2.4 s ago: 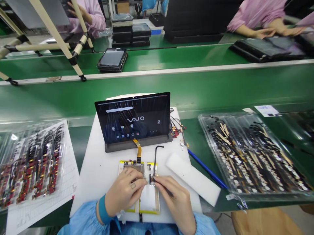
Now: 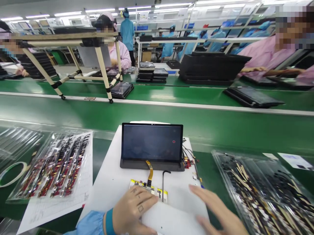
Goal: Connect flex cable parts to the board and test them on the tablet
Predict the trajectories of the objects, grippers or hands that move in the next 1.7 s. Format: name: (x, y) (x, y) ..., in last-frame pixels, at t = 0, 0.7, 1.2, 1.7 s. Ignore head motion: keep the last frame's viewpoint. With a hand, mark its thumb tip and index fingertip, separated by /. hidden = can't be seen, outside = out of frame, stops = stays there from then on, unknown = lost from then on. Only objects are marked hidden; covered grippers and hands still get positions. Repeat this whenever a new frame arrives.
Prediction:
white foam block: (173, 221) (176, 214) (166, 212) (176, 222)
left hand: outside/(160, 198) (147, 212)/(156, 196) (151, 213)/(160, 198) (152, 226)/(161, 198)

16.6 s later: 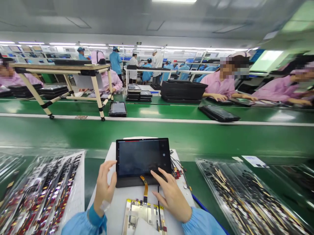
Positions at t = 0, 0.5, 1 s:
white foam block: (146, 228) (117, 215) (93, 204)
left hand: (113, 171)/(116, 163) outside/(151, 232) (81, 223)/(75, 202)
right hand: (156, 189)/(154, 172) (162, 187)/(161, 170) (149, 194)/(147, 179)

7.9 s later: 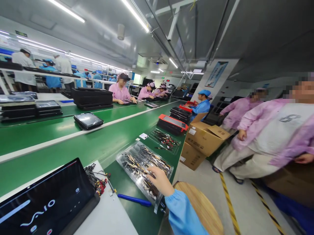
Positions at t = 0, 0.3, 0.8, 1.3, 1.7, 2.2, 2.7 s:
black flex cable: (140, 170) (138, 169) (144, 166) (107, 234) outside outside outside
right hand: (144, 174)/(145, 169) (142, 175)/(143, 173) (150, 168)/(148, 168) outside outside outside outside

